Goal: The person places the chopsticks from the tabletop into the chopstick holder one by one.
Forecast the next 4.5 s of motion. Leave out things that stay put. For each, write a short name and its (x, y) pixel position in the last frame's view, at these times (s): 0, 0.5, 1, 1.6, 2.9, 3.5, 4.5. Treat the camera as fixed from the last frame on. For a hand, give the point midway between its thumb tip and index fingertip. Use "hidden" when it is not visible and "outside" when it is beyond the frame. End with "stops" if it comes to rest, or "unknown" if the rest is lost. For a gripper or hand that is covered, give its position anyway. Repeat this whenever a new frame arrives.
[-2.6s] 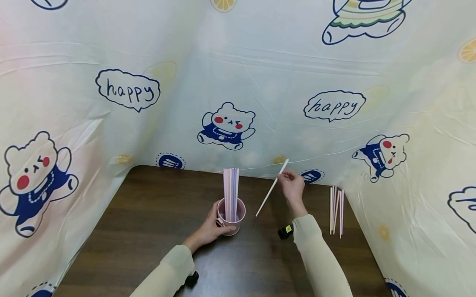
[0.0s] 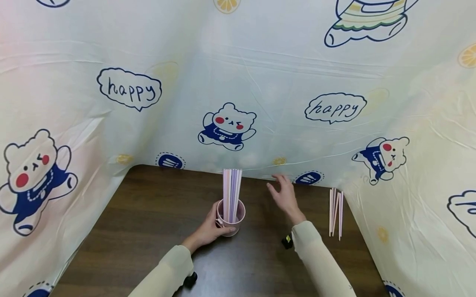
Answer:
orange straw-like chopstick: (331, 212) (331, 212) (331, 212) (331, 202) (315, 210) (310, 207) (298, 197)
white straw-like chopstick: (334, 212) (334, 212) (334, 212) (333, 201) (314, 211) (309, 212) (302, 208)
right hand: (262, 180) (292, 183) (316, 206) (321, 212) (309, 214) (303, 214) (286, 199)

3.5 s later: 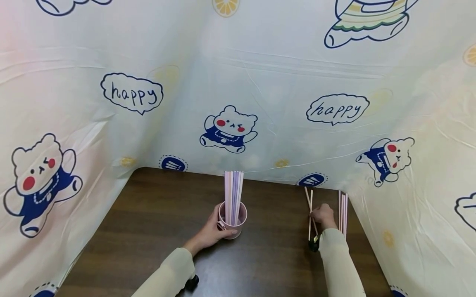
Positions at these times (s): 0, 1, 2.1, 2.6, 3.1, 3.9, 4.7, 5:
orange straw-like chopstick: (310, 210) (297, 200) (273, 170) (254, 175) (247, 187) (244, 195) stops
right hand: (306, 217) (289, 201) (263, 175) (243, 184) (237, 195) (234, 204) (234, 202) (244, 191)

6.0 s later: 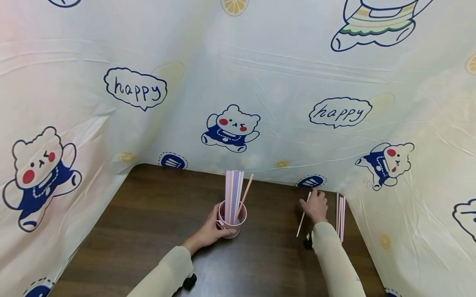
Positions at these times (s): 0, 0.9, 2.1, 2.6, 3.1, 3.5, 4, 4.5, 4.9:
white straw-like chopstick: (303, 214) (305, 214) (292, 206) (279, 211) (274, 210) (273, 193) (267, 181) (249, 189) (241, 195)
right hand: (302, 194) (306, 207) (288, 202) (275, 205) (270, 202) (267, 186) (262, 174) (243, 185) (235, 192)

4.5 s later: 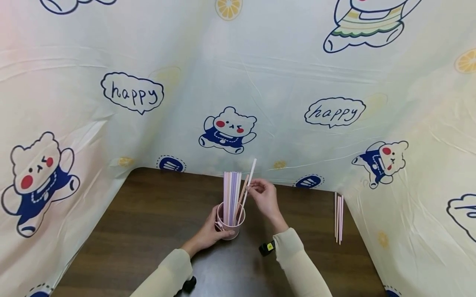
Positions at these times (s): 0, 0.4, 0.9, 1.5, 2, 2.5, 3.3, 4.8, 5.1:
white straw-like chopstick: (247, 190) (239, 195) (237, 199) (236, 199) (236, 199) hidden hidden hidden hidden
purple straw-like chopstick: (335, 217) (335, 217) (335, 217) (335, 217) (335, 217) (335, 212) (335, 205) (322, 206) (319, 215)
pair of pink straw-like chopsticks: (339, 219) (339, 219) (339, 219) (339, 219) (339, 219) (338, 213) (337, 203) (320, 196) (321, 206)
right hand: (240, 185) (233, 193) (230, 200) (240, 192) (281, 182) (320, 201) (332, 218) (318, 213) (317, 212)

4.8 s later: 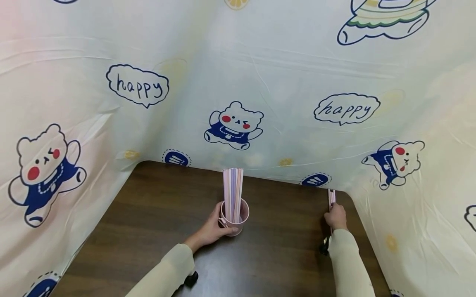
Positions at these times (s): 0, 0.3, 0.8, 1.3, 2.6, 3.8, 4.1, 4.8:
purple straw-like chopstick: (329, 206) (326, 215) (327, 206) (304, 211) (272, 185) (247, 193) (245, 195) (244, 195)
pair of pink straw-like chopsticks: (332, 200) (336, 212) stops
right hand: (324, 213) (323, 212) (320, 205) (302, 206) (268, 174) (240, 190) (238, 194) (236, 196)

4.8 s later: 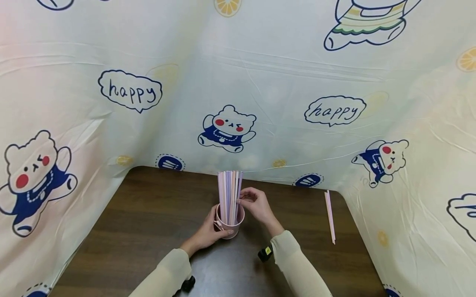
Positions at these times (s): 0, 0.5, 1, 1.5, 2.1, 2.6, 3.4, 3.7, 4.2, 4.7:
pair of pink straw-like chopsticks: (330, 216) (330, 216) (330, 216) (328, 198) (329, 198) (327, 202) (318, 207) (311, 207) (310, 206) (300, 205)
right hand: (231, 198) (249, 189) (294, 184) (317, 211) (317, 212) (316, 209) (308, 204) (305, 202) (302, 203) (291, 203)

